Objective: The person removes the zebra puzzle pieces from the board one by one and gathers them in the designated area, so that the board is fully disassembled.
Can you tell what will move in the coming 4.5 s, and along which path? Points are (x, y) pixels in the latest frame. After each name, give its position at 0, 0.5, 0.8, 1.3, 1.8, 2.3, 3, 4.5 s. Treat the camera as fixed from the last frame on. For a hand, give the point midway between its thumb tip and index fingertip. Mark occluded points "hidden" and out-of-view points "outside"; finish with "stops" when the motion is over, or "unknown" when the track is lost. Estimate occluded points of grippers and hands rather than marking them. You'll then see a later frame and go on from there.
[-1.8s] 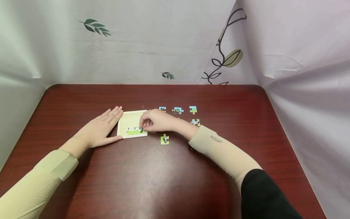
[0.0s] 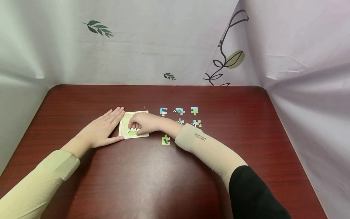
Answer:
green puzzle piece with zebra legs: (133, 132) (133, 133) (133, 133) (134, 132) (134, 133) (135, 133) (136, 131) (179, 136)
right hand: (129, 132) (129, 132) (130, 132) (129, 132) (127, 129) (127, 129) (130, 128) (174, 133)

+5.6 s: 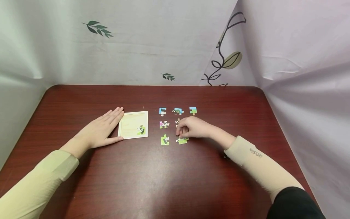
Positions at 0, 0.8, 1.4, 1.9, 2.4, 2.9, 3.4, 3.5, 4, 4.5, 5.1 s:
right hand: (177, 138) (178, 139) (176, 136) (165, 133) (152, 132) (142, 130) (137, 130) (137, 130) (136, 131) stops

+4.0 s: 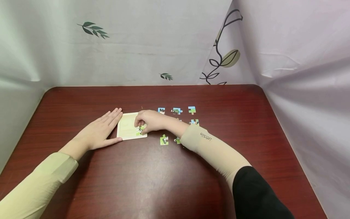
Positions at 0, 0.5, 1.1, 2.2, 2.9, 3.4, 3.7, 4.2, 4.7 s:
green corner puzzle piece with zebra tail: (140, 131) (140, 131) (140, 132) (166, 126) (190, 132) (197, 137) stops
right hand: (135, 131) (134, 131) (132, 130) (160, 124) (186, 130) (194, 134) (195, 136) (195, 134) (196, 137)

